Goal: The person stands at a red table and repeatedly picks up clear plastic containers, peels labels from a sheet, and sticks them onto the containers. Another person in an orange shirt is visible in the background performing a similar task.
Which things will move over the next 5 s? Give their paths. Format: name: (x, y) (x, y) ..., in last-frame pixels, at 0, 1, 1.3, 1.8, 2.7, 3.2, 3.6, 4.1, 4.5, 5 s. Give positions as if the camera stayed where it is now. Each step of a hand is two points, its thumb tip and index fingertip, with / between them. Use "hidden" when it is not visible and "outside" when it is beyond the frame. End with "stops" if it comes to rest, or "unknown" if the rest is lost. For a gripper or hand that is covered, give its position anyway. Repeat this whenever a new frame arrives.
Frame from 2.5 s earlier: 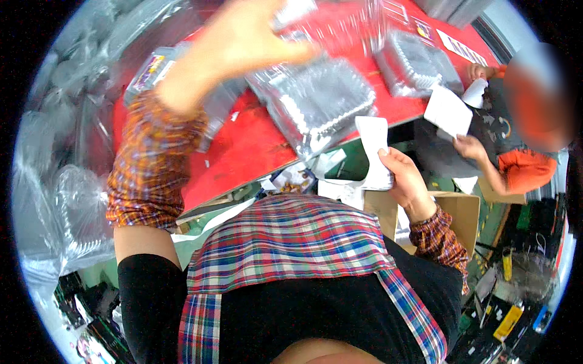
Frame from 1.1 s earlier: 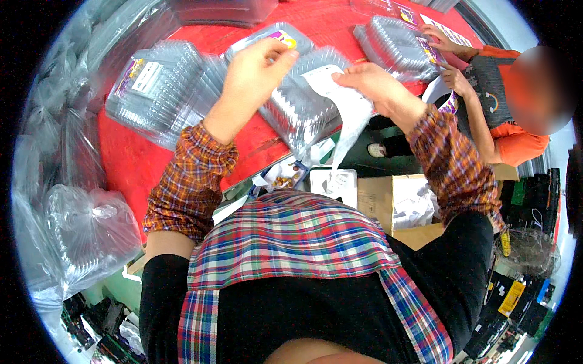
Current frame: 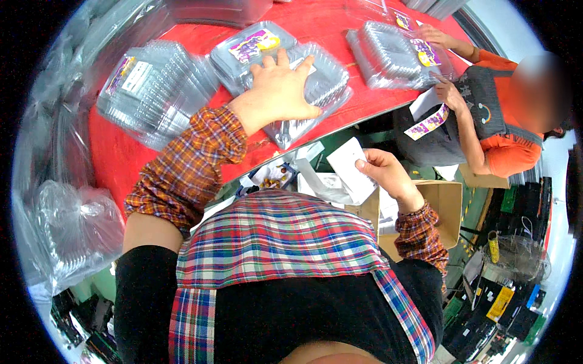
white label strip: (352, 169) (326, 128) (331, 126) (326, 92) (375, 146) (362, 110) (371, 105) (329, 109) (316, 122) (326, 134)
clear plastic clamshell container: (282, 75) (134, 79) (136, 77) (136, 77) (136, 77) (136, 77) (136, 77) hidden hidden hidden
clear plastic clamshell container: hidden (281, 75) (281, 75) (281, 75) (281, 75) (288, 80) (222, 72) (143, 76) (142, 67) (142, 67)
left hand: (312, 111)/(310, 57) (176, 84)/(157, 55) (325, 118)/(319, 109) (276, 60)/(271, 56) (316, 126)/(318, 87) (305, 98)/(307, 53) unknown
right hand: (357, 164)/(353, 166) (335, 121)/(331, 119) (337, 114)/(339, 119) (316, 72)/(316, 83) (383, 143)/(377, 145) (373, 118)/(366, 114) (387, 99)/(377, 95) (348, 111)/(338, 106) (334, 123)/(327, 119) (330, 122)/(331, 122)

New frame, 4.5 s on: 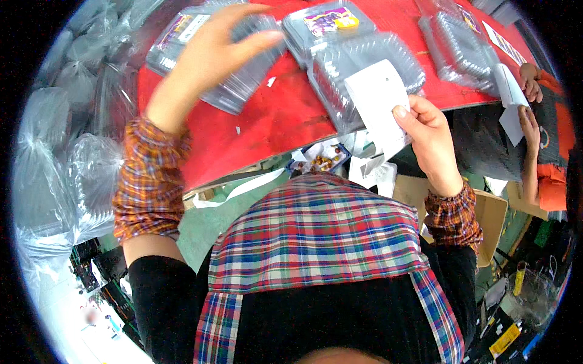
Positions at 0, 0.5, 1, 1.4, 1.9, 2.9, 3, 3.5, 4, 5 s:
white label strip: (379, 105) (389, 119) (391, 78) (393, 80) (405, 71) (404, 80) (407, 83) (423, 142) (409, 138) (396, 113)
clear plastic clamshell container: (348, 53) (348, 53) (348, 53) (348, 53) (348, 53) (348, 53) (348, 53) (348, 53) (361, 43) (186, 32)
left hand: (271, 43)/(266, 11) (379, 104)/(377, 98) (320, 42)/(322, 38) (336, 46)/(360, 40) (344, 56)/(354, 34) (347, 62)/(370, 51) (347, 64)/(368, 53) (386, 104)/(386, 44) (368, 73)/(371, 32) (392, 100)/(388, 93)
right hand: (398, 109)/(390, 104) (395, 107)/(395, 107) (381, 53)/(379, 63) (377, 56)/(379, 64) (388, 46)/(396, 55) (389, 61)/(392, 66) (398, 68)/(399, 75) (432, 136)/(427, 139) (418, 132)/(413, 133) (408, 109)/(408, 109)

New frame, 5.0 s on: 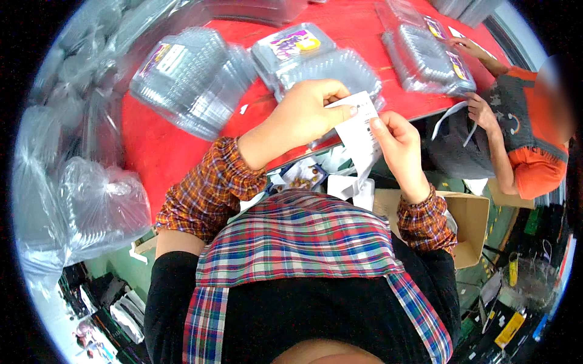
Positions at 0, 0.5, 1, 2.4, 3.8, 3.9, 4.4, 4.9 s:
white label strip: (357, 127) (360, 116) (359, 95) (375, 143) (357, 106) (357, 107) (362, 103) (385, 166)
clear plastic clamshell container: (313, 69) (313, 69) (313, 69) (119, 45) (173, 57) stops
left hand: (351, 116)/(349, 110) (344, 92)/(339, 91) (300, 73)/(319, 62) (164, 2)/outside (289, 75)/(290, 69) (288, 76)/(289, 69) (327, 81)/(329, 74) (333, 116)/(338, 63)
right hand: (369, 122)/(370, 123) (358, 102)/(355, 109) (344, 77)/(345, 85) (384, 138)/(375, 138) (343, 77)/(339, 86) (342, 78)/(337, 85) (353, 93)/(351, 102) (391, 162)/(384, 162)

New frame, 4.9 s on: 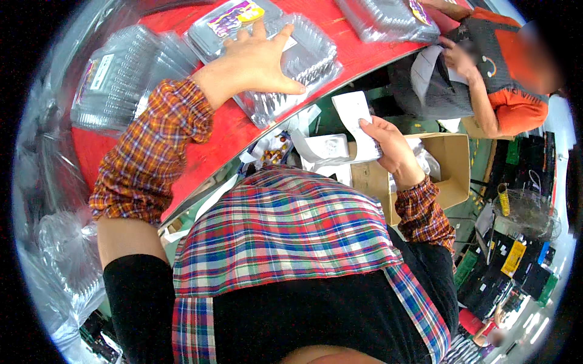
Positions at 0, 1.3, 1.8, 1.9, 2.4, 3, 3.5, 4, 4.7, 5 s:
white label strip: (357, 126) (333, 110) (330, 100) (324, 80) (321, 62) (382, 119) (354, 121) (332, 122) (316, 104) (317, 104)
clear plastic clamshell container: hidden (263, 42) (263, 42) (263, 42) (263, 42) (263, 42) (264, 47) (191, 50) (88, 83) (88, 83)
left hand: (290, 83)/(288, 26) (302, 99)/(295, 75) (314, 87)/(309, 81) (283, 68)/(281, 63) (255, 52)/(272, 35) (296, 76)/(306, 57) (282, 78)/(272, 25) unknown
right hand: (363, 121)/(355, 122) (338, 109)/(330, 99) (329, 82)/(331, 94) (318, 59)/(321, 74) (295, 39)/(299, 47) (387, 111)/(379, 114) (360, 113)/(355, 117) (341, 115)/(336, 121) (324, 102)/(325, 103) (320, 89)/(326, 98)

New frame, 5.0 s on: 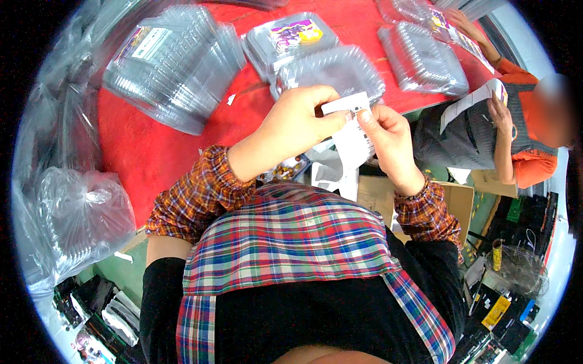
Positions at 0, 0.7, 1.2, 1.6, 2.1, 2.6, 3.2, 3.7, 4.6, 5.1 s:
white label strip: (351, 127) (362, 93) (387, 158) (376, 153) (367, 140) (359, 134) (359, 129) (359, 89) (380, 158) (372, 142)
clear plastic clamshell container: (312, 60) (312, 60) (312, 60) (327, 61) (76, 45) (153, 40) stops
left hand: (343, 115)/(338, 111) (333, 72)/(334, 62) (353, 103)/(353, 60) (330, 94)/(339, 47) outside (267, 73)/(265, 33) (353, 111)/(348, 105) (304, 63)/(304, 55) (343, 112)/(338, 51) (337, 103)/(336, 54)
right hand: (356, 115)/(358, 124) (347, 71)/(350, 80) (391, 153)/(386, 156) (383, 149)/(378, 150) (375, 135)/(370, 138) (370, 130)/(367, 131) (365, 115)/(362, 122) (345, 65)/(342, 76) (387, 154)/(379, 154) (380, 138)/(372, 138)

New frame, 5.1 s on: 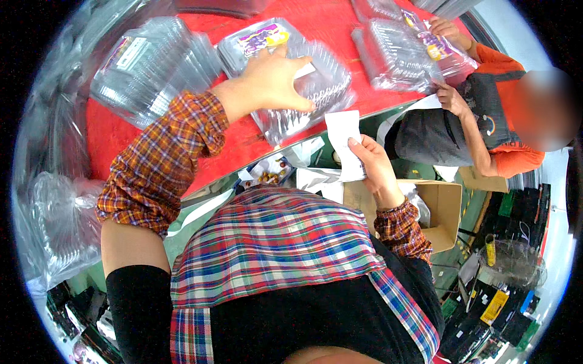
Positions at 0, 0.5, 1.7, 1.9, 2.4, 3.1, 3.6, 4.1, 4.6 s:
white label strip: (345, 144) (350, 144) (330, 132) (342, 108) (333, 93) (355, 150) (344, 140) (337, 142) (325, 145)
clear plastic clamshell container: (287, 68) (79, 52) (131, 53) stops
clear plastic clamshell container: hidden (286, 67) (286, 67) (286, 67) (286, 67) (286, 67) (292, 54) (129, 15) (110, 4)
right hand: (353, 140)/(346, 140) (355, 142)/(349, 140) (331, 121)/(325, 119) (333, 87)/(326, 91) (315, 73)/(314, 80) (358, 146)/(351, 144) (348, 137)/(341, 136) (340, 141)/(333, 139) (331, 145)/(324, 144)

